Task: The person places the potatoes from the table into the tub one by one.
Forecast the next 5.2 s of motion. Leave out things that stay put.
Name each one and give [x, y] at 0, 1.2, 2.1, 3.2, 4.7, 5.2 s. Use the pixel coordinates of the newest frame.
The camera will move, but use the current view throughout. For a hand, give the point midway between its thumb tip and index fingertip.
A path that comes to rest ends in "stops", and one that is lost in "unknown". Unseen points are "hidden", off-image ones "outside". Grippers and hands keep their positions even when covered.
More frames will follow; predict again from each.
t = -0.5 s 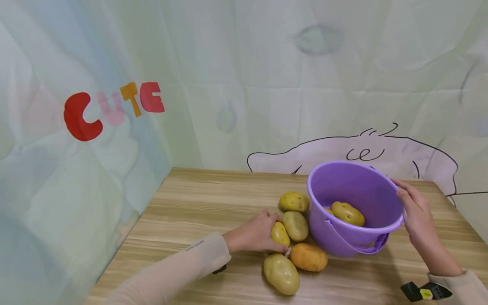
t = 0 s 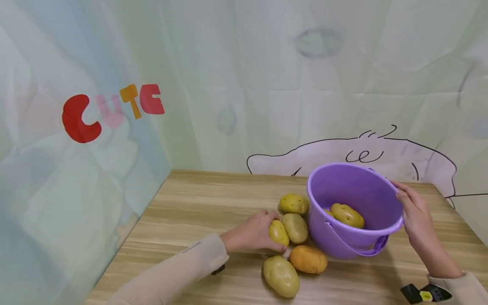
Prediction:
yellow spotted potato: [278, 234] [277, 219] [292, 204] [304, 190] [328, 187] [335, 189]
left hand: [273, 232] [274, 218] [289, 204] [301, 191] [324, 185] [332, 189]

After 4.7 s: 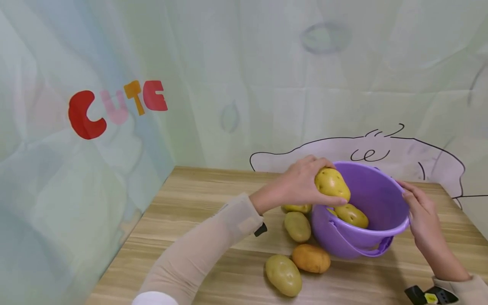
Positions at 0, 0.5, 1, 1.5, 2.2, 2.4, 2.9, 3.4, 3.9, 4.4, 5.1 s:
yellow spotted potato: [332, 186] [340, 189] [345, 190] [348, 194] [351, 200] [351, 201] [351, 203] [355, 220] stops
left hand: [328, 185] [336, 189] [341, 190] [344, 194] [347, 200] [347, 202] [346, 203] [348, 200] [345, 193] [332, 183] [309, 178]

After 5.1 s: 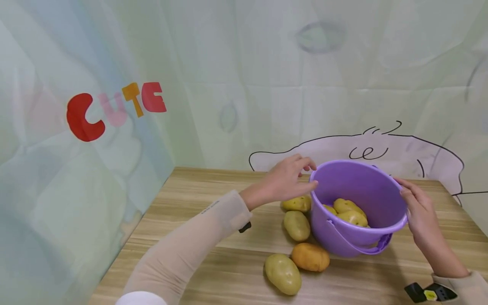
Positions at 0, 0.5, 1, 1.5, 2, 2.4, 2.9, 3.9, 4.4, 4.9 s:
left hand: [306, 176] [297, 179] [295, 185] [296, 187] [297, 190] [297, 192] [298, 196] [296, 199] stops

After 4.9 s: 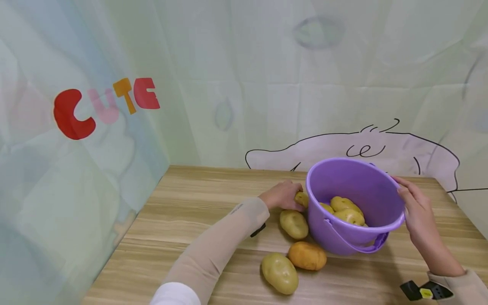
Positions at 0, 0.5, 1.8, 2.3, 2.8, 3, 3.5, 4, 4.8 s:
yellow spotted potato: [298, 199] [297, 198] [293, 194] [293, 193] [291, 192] [290, 191] [288, 188] [287, 182] [297, 171]
left hand: [293, 200] [292, 200] [288, 196] [289, 194] [286, 191] [286, 191] [285, 187] [284, 182] [294, 172]

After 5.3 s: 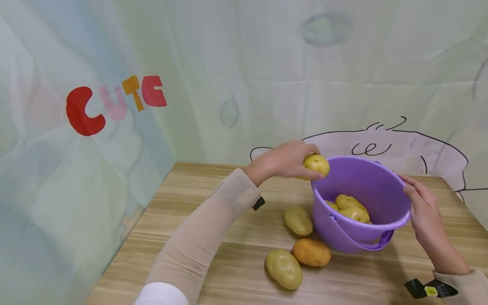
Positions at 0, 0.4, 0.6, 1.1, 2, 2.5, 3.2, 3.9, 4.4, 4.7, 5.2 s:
yellow spotted potato: [314, 166] [326, 167] [334, 170] [347, 178] [349, 182] [336, 193] stops
left hand: [310, 168] [321, 169] [330, 171] [342, 179] [345, 183] [345, 182] [340, 170] [319, 163] [303, 163] [296, 166] [288, 178]

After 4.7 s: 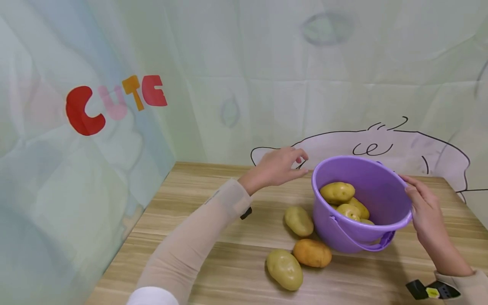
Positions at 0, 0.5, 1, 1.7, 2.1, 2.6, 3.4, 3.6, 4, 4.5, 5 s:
small greenish-brown potato: [299, 221] [299, 221] [299, 221] [299, 221] [299, 221] [303, 222] [303, 222] [303, 221] [303, 219] [302, 213] [298, 206]
left hand: [297, 166] [289, 178] [291, 188] [295, 204] [299, 211] [300, 216] [299, 222] [298, 222] [298, 218] [296, 212] [293, 206]

